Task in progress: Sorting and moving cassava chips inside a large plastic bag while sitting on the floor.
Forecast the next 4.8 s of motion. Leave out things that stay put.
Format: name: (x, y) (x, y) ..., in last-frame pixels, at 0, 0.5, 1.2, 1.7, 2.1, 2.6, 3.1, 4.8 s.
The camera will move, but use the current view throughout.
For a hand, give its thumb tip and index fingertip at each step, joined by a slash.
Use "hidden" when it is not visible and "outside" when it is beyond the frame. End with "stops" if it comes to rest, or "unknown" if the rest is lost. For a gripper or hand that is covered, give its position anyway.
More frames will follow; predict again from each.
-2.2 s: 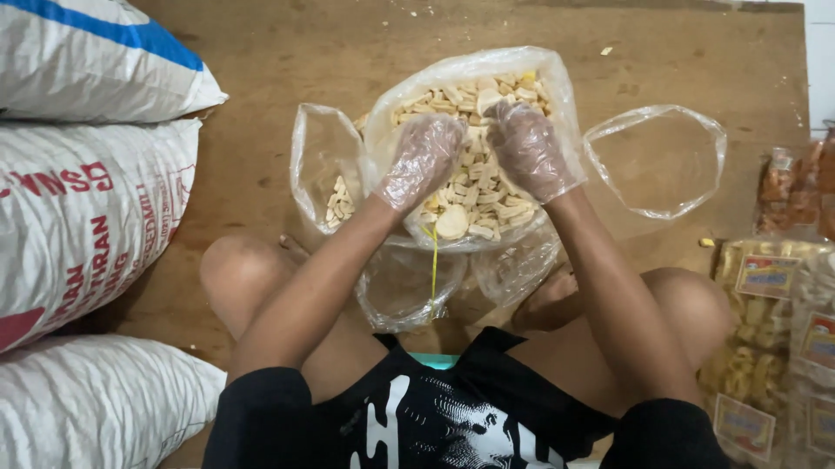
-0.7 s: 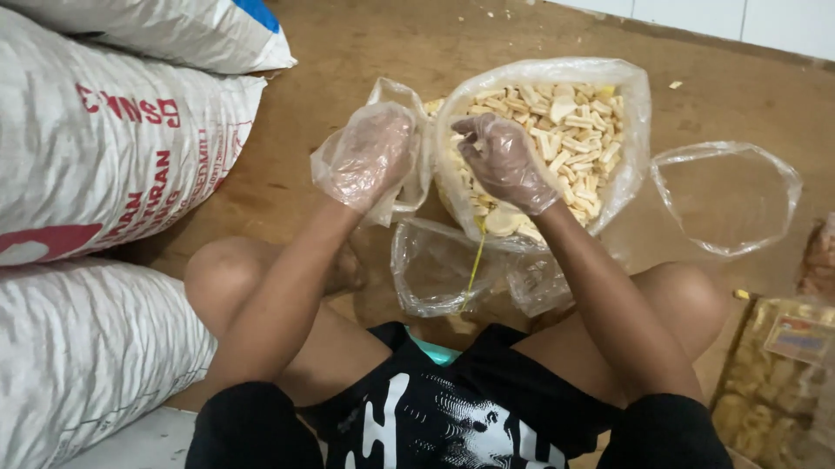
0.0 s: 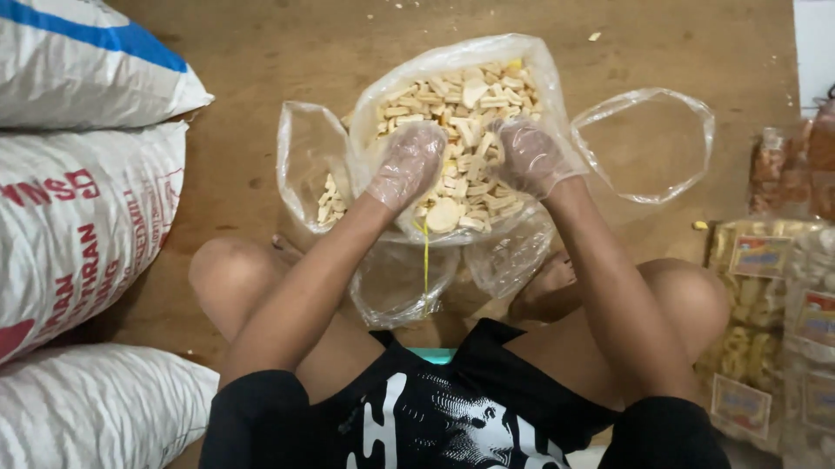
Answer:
handful of pale cassava chips: hidden hidden (467, 136) (445, 119) (401, 119) (349, 131) (312, 166) hidden
left hand: (443, 142)/(442, 138) (482, 125)/(478, 134) (461, 141)/(462, 123) (436, 124)/(431, 106) (391, 132)/(380, 125) (328, 157)/(319, 142) (293, 182)/(278, 161) (424, 131)/(421, 124)
right hand: (486, 169)/(491, 125) (494, 158)/(477, 130) (476, 169)/(470, 147) (461, 141)/(451, 130) (425, 137)/(414, 117) (389, 142)/(375, 116) (310, 175)/(305, 145) (454, 147)/(467, 149)

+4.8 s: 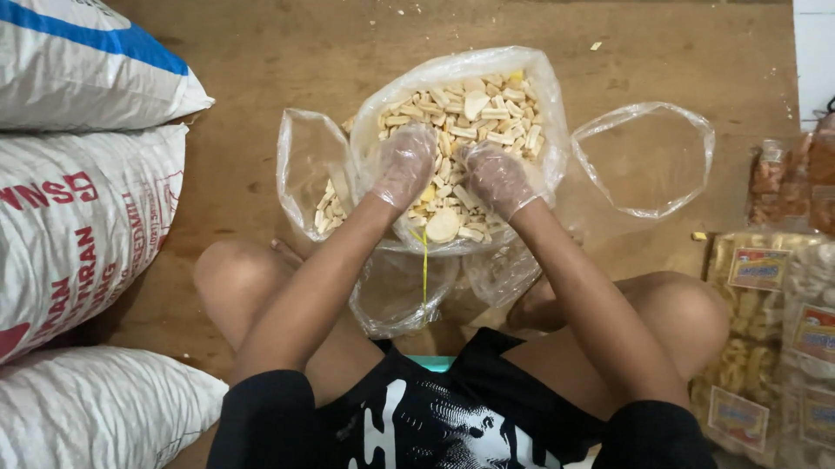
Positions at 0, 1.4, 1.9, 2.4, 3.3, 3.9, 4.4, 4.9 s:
handful of pale cassava chips: hidden (434, 124) (409, 123) (344, 147) hidden hidden hidden hidden
left hand: (426, 141)/(423, 134) (394, 127)/(390, 128) (408, 130)/(404, 129) (307, 154)/(304, 141) (335, 155)/(331, 149) (440, 153)/(436, 138) (477, 135)/(483, 118) (472, 133)/(466, 141)
right hand: (456, 159)/(469, 160) (450, 140)/(442, 128) (413, 133)/(406, 119) (363, 163)/(350, 147) (378, 167)/(368, 154) (495, 134)/(489, 109) (495, 161)/(496, 130) (487, 156)/(490, 147)

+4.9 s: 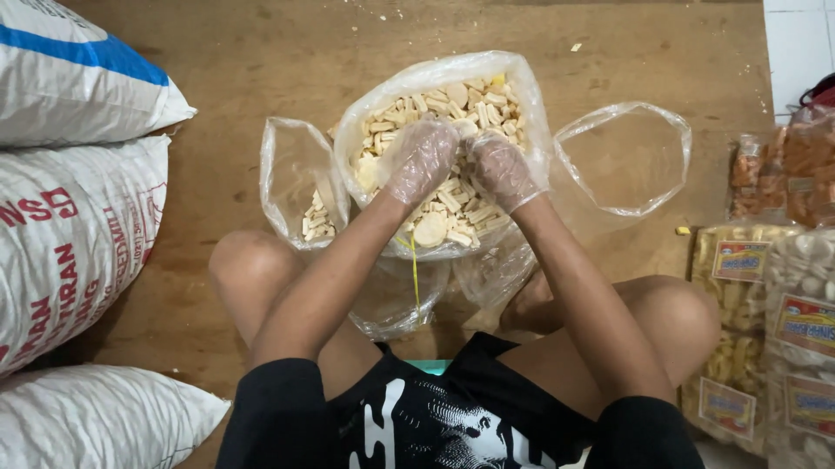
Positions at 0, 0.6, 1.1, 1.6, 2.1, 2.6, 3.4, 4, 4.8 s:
handful of pale cassava chips: (465, 130) (460, 133) (441, 129) (387, 132) (314, 175) hidden hidden hidden hidden
left hand: (450, 139)/(444, 146) (433, 153)/(436, 154) (415, 144)/(415, 135) (375, 140)/(362, 132) (281, 174)/(282, 178) (282, 160)/(280, 156) (414, 153)/(408, 133) (439, 147)/(438, 141) (446, 137)/(444, 144)
right hand: (466, 161)/(469, 151) (465, 162)/(467, 148) (447, 144)/(447, 121) (392, 148)/(391, 123) (335, 187)/(315, 165) (353, 167)/(339, 146) (445, 157)/(442, 130) (474, 165)/(480, 161) (455, 163)/(464, 155)

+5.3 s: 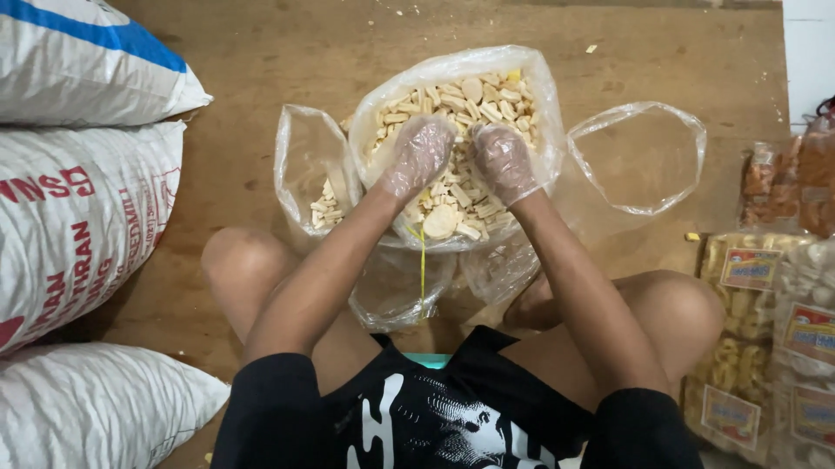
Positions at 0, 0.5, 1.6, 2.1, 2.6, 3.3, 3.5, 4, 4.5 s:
handful of pale cassava chips: (463, 132) (427, 116) (313, 162) hidden hidden hidden hidden hidden hidden
handful of pale cassava chips: hidden hidden hidden hidden hidden hidden (437, 143) (424, 129) (366, 134)
left hand: (421, 125)/(426, 127) (412, 126)/(406, 120) (304, 171)/(306, 167) (365, 137)/(368, 115) (434, 132)/(433, 126) (429, 135)/(429, 137) (423, 142)/(423, 137) (410, 140)/(407, 134) (351, 131)/(357, 145)
right hand: (466, 137)/(473, 140) (441, 118)/(440, 116) (324, 171)/(313, 165) (395, 140)/(386, 122) (449, 139)/(430, 118) (438, 143)/(443, 152) (440, 156)/(445, 159) (444, 143)/(439, 135) (381, 148)/(371, 132)

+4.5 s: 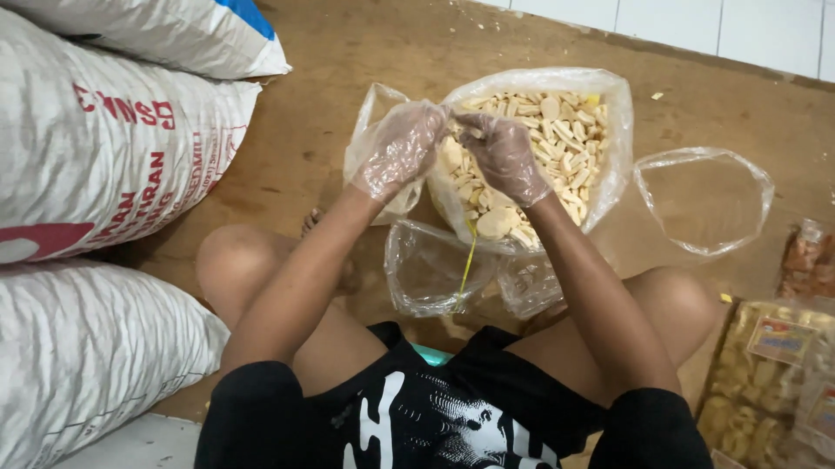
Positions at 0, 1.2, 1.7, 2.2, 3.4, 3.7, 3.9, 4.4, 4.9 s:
handful of pale cassava chips: (451, 122) (408, 145) hidden hidden hidden hidden hidden hidden hidden
handful of pale cassava chips: hidden hidden hidden hidden (494, 157) (489, 156) (489, 147) (468, 123) (410, 136)
left hand: (440, 117)/(440, 131) (379, 136)/(382, 137) (443, 130)/(444, 123) (491, 151)/(490, 143) (493, 140)/(493, 141) (484, 132)/(485, 130) (482, 136)/(483, 139) (466, 132)/(466, 123) (393, 140)/(395, 133)
right hand: (462, 139)/(456, 122) (422, 152)/(402, 128) (479, 149)/(476, 136) (505, 180)/(504, 152) (487, 173)/(495, 171) (482, 174)/(490, 175) (484, 169)/(489, 168) (475, 129)/(473, 121) (426, 148)/(419, 133)

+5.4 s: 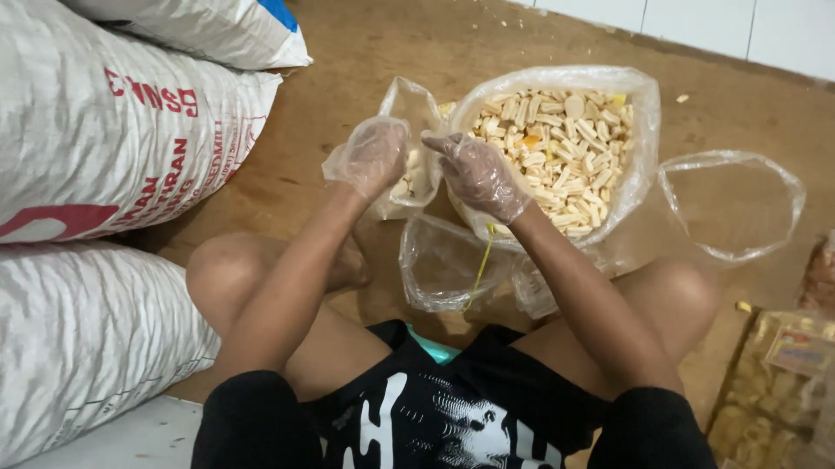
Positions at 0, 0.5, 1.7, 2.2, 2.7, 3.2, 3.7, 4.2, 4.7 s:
handful of pale cassava chips: hidden hidden hidden (532, 162) (528, 128) (447, 118) (409, 158) hidden hidden
left hand: (398, 148)/(397, 147) (468, 139)/(463, 122) (515, 145)/(511, 148) (520, 154)/(513, 157) (496, 113)/(509, 107) (430, 111)/(428, 100) (397, 112)/(399, 116) (416, 112)/(430, 102) (513, 156)/(509, 161)
right hand: (444, 160)/(425, 138) (505, 159)/(502, 138) (541, 191)/(541, 160) (527, 173)/(537, 168) (527, 137)/(526, 126) (467, 133)/(460, 121) (444, 138)/(425, 109) (475, 130)/(470, 113) (550, 157)/(555, 145)

